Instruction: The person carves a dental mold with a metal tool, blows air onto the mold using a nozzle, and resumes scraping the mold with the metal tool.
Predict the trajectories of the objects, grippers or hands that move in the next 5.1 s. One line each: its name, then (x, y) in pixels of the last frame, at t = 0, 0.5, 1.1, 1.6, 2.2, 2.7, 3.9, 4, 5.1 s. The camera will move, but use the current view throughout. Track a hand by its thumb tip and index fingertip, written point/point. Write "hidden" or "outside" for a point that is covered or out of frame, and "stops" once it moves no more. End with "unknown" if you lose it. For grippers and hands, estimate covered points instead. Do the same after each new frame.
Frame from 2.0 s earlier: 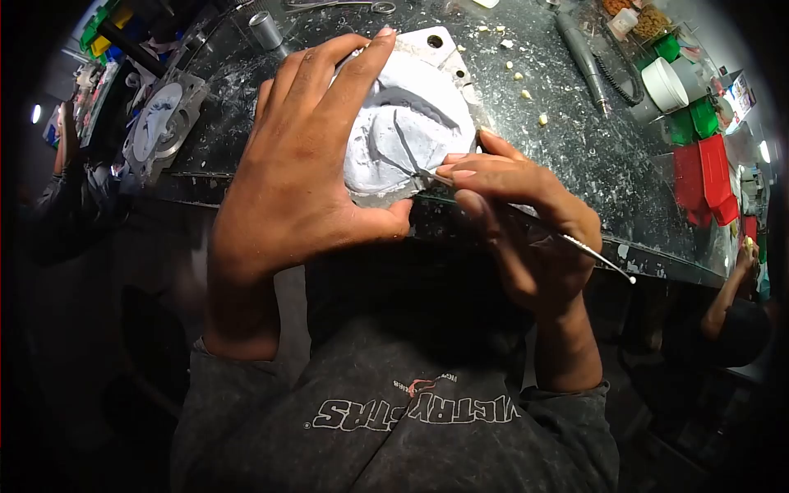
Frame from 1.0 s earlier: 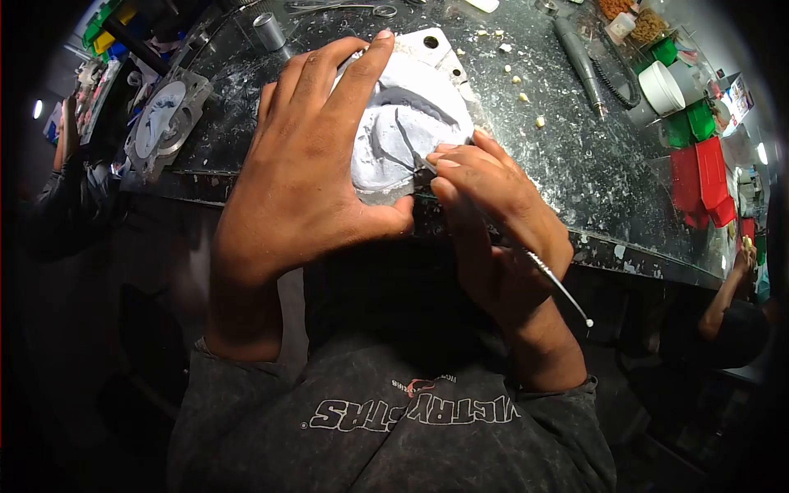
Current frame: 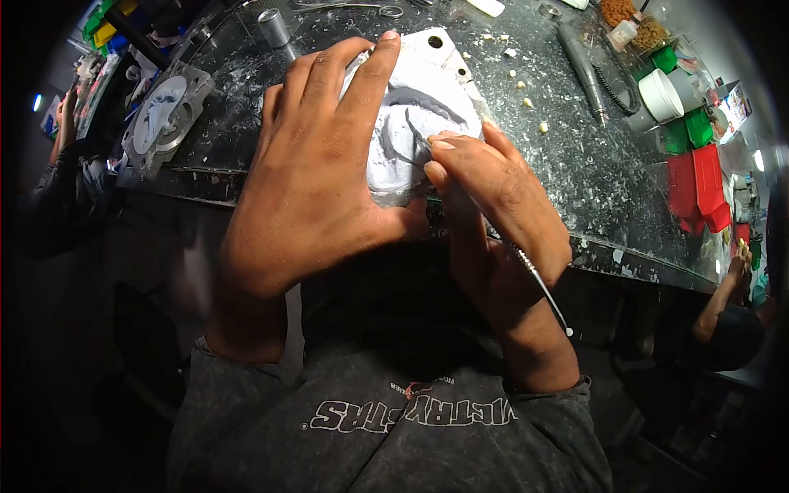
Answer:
thin metal carving tool: (503, 234) (517, 205) (502, 243) (524, 223) (534, 205) (532, 195) (540, 163) (551, 189) (557, 199)
left hand: (403, 186)/(404, 37) (408, 195)/(401, 36) (386, 190)/(408, 38) (380, 186)/(411, 40) (375, 185)/(422, 41) (372, 185)/(418, 45) (373, 183)/(427, 41) (377, 188)/(420, 46) (391, 178)/(399, 29)
right hand: (440, 167)/(437, 146) (435, 145)/(446, 131) (453, 197)/(455, 172) (469, 212)/(475, 192) (477, 207)/(474, 180) (479, 201)/(473, 173) (479, 185)/(478, 170) (483, 194)/(483, 180) (482, 182)/(488, 171)

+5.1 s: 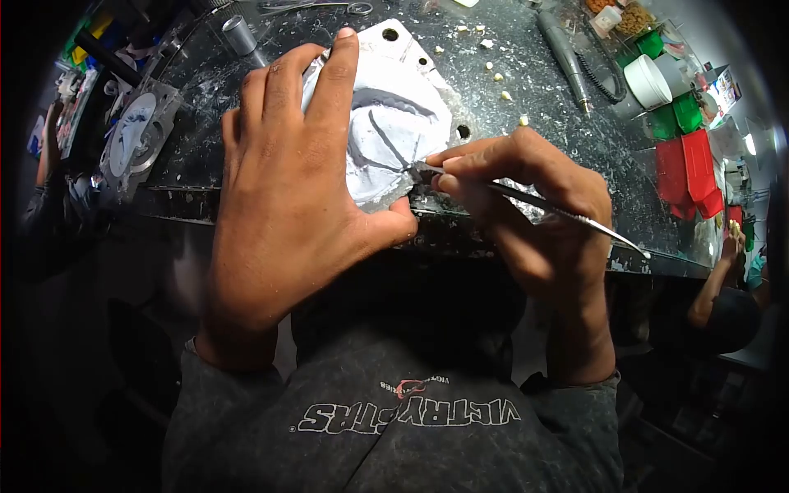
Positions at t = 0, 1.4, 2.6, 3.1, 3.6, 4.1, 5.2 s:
metal flask with white plaster dental mold: (375, 123) (364, 143) (371, 139) (367, 138) (374, 136) (372, 137) (360, 135)
thin metal carving tool: (536, 202) (515, 249) (522, 249) (537, 238) (539, 252) (524, 254) (510, 176)
left hand: (361, 186)/(358, 29) (336, 201)/(404, 54) (343, 207)/(407, 53) (339, 207)/(406, 54) (340, 210)/(405, 53) (337, 202)/(402, 52) (365, 206)/(377, 43)
right hand: (455, 187)/(460, 176) (474, 245)/(472, 223) (468, 240)/(472, 221) (487, 235)/(489, 218) (497, 216)/(506, 207) (479, 216)/(490, 210) (462, 168)/(460, 145)

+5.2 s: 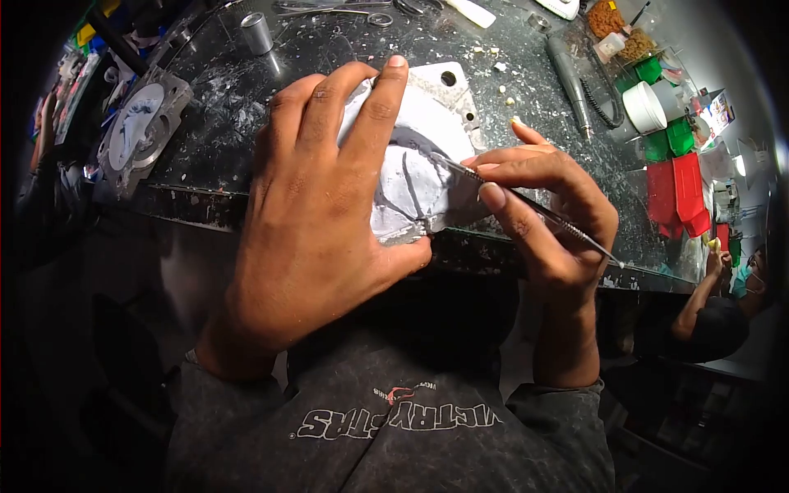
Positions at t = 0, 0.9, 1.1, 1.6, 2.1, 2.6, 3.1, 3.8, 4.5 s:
metal flask with white plaster dental mold: (394, 154) (409, 156) (405, 163) (383, 178) (372, 175) (370, 181) (403, 159) stops
thin metal carving tool: (530, 203) (562, 204) (564, 214) (511, 262) (499, 241) (496, 215) (583, 259) (527, 274) (530, 266)
left hand: (385, 222)/(419, 64) (383, 226)/(434, 68) (373, 226)/(445, 73) (379, 256)/(349, 66) (355, 256)/(355, 74) (355, 260)/(354, 79) (399, 265)/(293, 83) (390, 247)/(344, 66) unknown
right hand: (485, 192)/(487, 172) (517, 198)/(514, 176) (527, 210)/(529, 187) (464, 262)/(471, 246) (445, 247)/(450, 227) (434, 238)/(429, 214) (548, 250)/(550, 223) (473, 263)/(497, 246) (470, 259)/(488, 231)

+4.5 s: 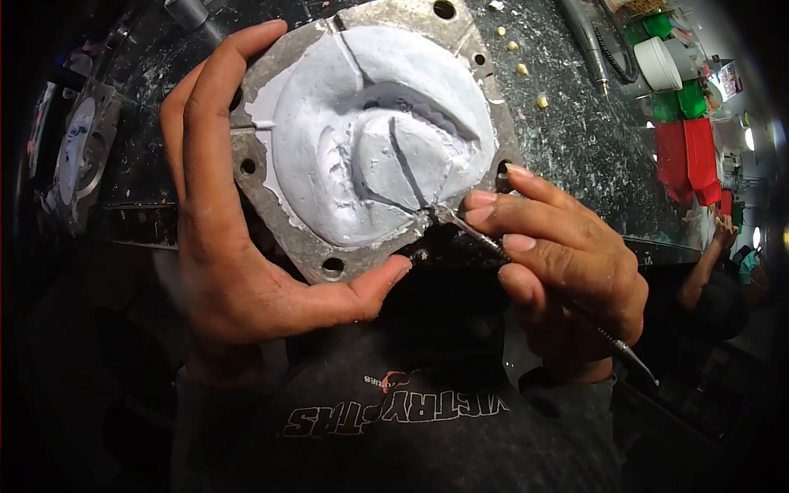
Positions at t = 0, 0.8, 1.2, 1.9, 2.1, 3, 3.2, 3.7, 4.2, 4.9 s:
metal flask with white plaster dental mold: (371, 132) (374, 132) (384, 131) stops
thin metal carving tool: (555, 293) (546, 286) (576, 249) (525, 317) (514, 320) (550, 302) (536, 327) (568, 289) (560, 313) (568, 292)
right hand: (471, 282)/(497, 236) (460, 262)/(492, 235) (527, 254)/(511, 211) (482, 270)/(496, 266) (476, 267)/(486, 267) (475, 255)/(498, 250) (468, 253)/(491, 248) (478, 251)/(499, 231) (477, 246)/(497, 231) (474, 243)/(500, 219)

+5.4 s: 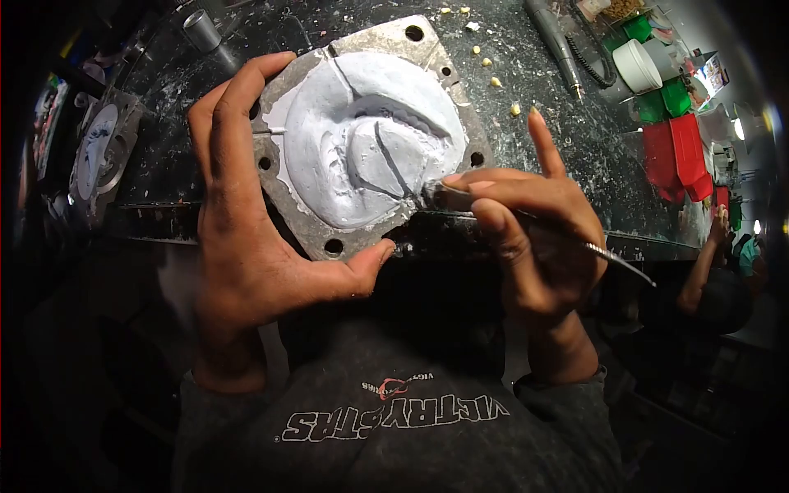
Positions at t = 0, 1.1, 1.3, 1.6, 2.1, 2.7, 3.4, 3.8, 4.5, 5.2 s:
metal flask with white plaster dental mold: (369, 138) (366, 138) (360, 151) (361, 144) (347, 148) (350, 147) (357, 148) stops
thin metal carving tool: (549, 226) (566, 208) (558, 194) (553, 211) (545, 173) (529, 154) (524, 157) (526, 167) (533, 172) (531, 182)
left hand: (350, 233)/(286, 48) (342, 238)/(274, 40) (334, 272)/(284, 14) (343, 240)/(294, 24) (315, 260)/(284, 33) (318, 250)/(294, 40) (323, 239)/(311, 41) (323, 240)/(295, 41) (338, 249)/(315, 28) (345, 250)/(319, 28)
right hand: (470, 208)/(479, 189) (490, 202)/(486, 178) (510, 197)/(503, 162) (473, 226)/(477, 190) (448, 208)/(458, 176) (449, 186)/(470, 157) (451, 184)/(460, 163) (448, 198)/(461, 170) (442, 212)/(456, 179) (478, 260)/(454, 180)

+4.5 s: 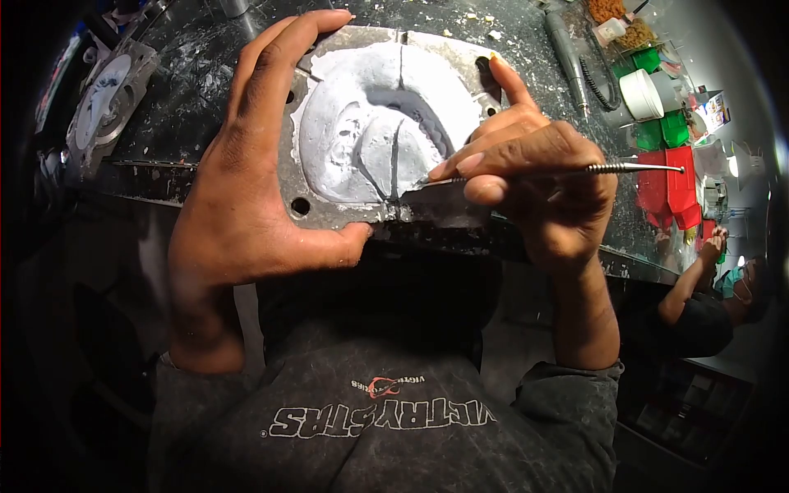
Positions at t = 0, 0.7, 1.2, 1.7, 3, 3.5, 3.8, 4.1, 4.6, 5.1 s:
metal flask with white plaster dental mold: (387, 126) (387, 126) (395, 130) (391, 128) (388, 123) (387, 121) (388, 121) (390, 121) (394, 116) (384, 104)
thin metal carving tool: (549, 171) (549, 178) (545, 184) (551, 180) (541, 270) (535, 281) (511, 274) (590, 235) (587, 256) (519, 222)
left hand: (346, 226)/(365, 5) (354, 227)/(369, 6) (359, 233)/(383, 14) (351, 230)/(363, 10) (344, 207)/(320, 17) (348, 209)/(320, 19) (343, 207)/(317, 17) (348, 207)/(323, 12) (385, 197)/(304, 27) (426, 25)/(396, 50)
right hand: (461, 197)/(475, 169) (497, 243)/(474, 169) (476, 249)/(459, 183) (455, 203)/(460, 180) (458, 225)/(470, 216) (441, 221)/(454, 210) (433, 225)/(447, 204) (552, 214)/(538, 183) (629, 282)/(639, 172) (507, 226)/(513, 211)

